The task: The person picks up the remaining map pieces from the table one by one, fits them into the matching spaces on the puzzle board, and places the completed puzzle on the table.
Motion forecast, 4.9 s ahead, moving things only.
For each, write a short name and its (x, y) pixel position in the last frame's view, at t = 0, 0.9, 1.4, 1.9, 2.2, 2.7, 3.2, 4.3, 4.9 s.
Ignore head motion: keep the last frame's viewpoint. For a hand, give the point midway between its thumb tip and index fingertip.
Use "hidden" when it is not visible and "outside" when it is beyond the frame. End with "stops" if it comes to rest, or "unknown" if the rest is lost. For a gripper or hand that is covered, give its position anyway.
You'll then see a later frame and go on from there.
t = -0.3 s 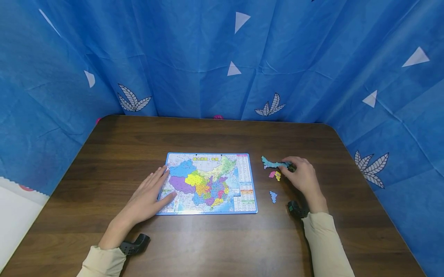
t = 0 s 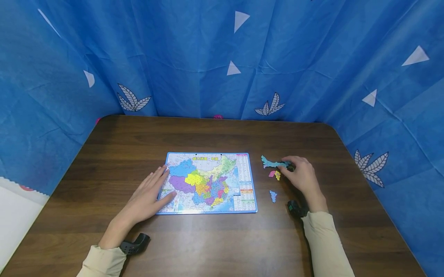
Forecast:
long light-blue map puzzle piece: (276, 164) (276, 163) (274, 161) (268, 160) (264, 158) (259, 157) (252, 156) (236, 160) (228, 164)
right hand: (283, 164) (281, 164) (279, 162) (274, 160) (270, 159) (264, 157) (258, 157) (238, 161) (231, 163)

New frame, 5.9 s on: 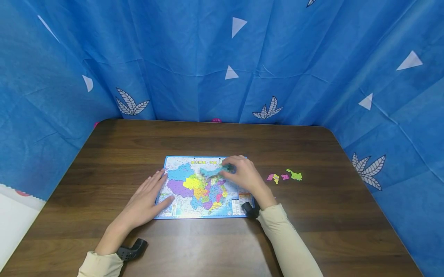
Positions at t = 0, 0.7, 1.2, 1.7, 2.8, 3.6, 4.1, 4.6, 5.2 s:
long light-blue map puzzle piece: (216, 171) (213, 174) (212, 174) (211, 175) (208, 175) (210, 177) (209, 177) (209, 177) (205, 175)
right hand: (220, 170) (216, 173) (215, 174) (214, 175) (204, 183) (204, 182) stops

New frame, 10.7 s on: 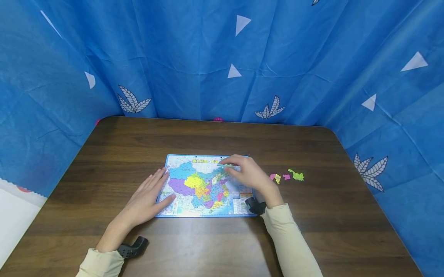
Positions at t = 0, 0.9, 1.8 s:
right hand: (222, 169) (235, 164) (254, 158)

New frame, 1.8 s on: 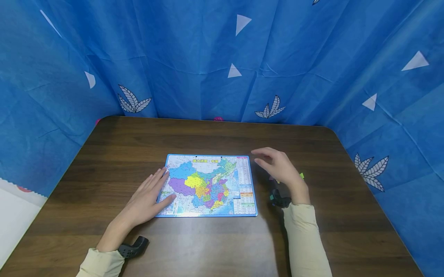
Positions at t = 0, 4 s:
right hand: (254, 158) (269, 176)

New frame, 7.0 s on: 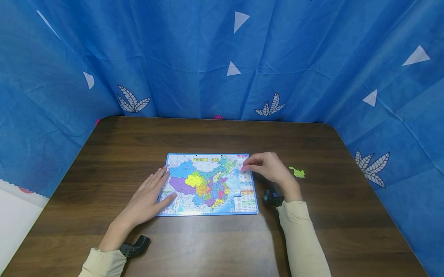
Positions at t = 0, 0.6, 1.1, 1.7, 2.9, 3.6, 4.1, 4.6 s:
small pink map puzzle piece: (245, 168) (238, 171) (233, 171) (226, 172) (216, 178) stops
right hand: (244, 168) (237, 170) (234, 171) (226, 173) (215, 179) stops

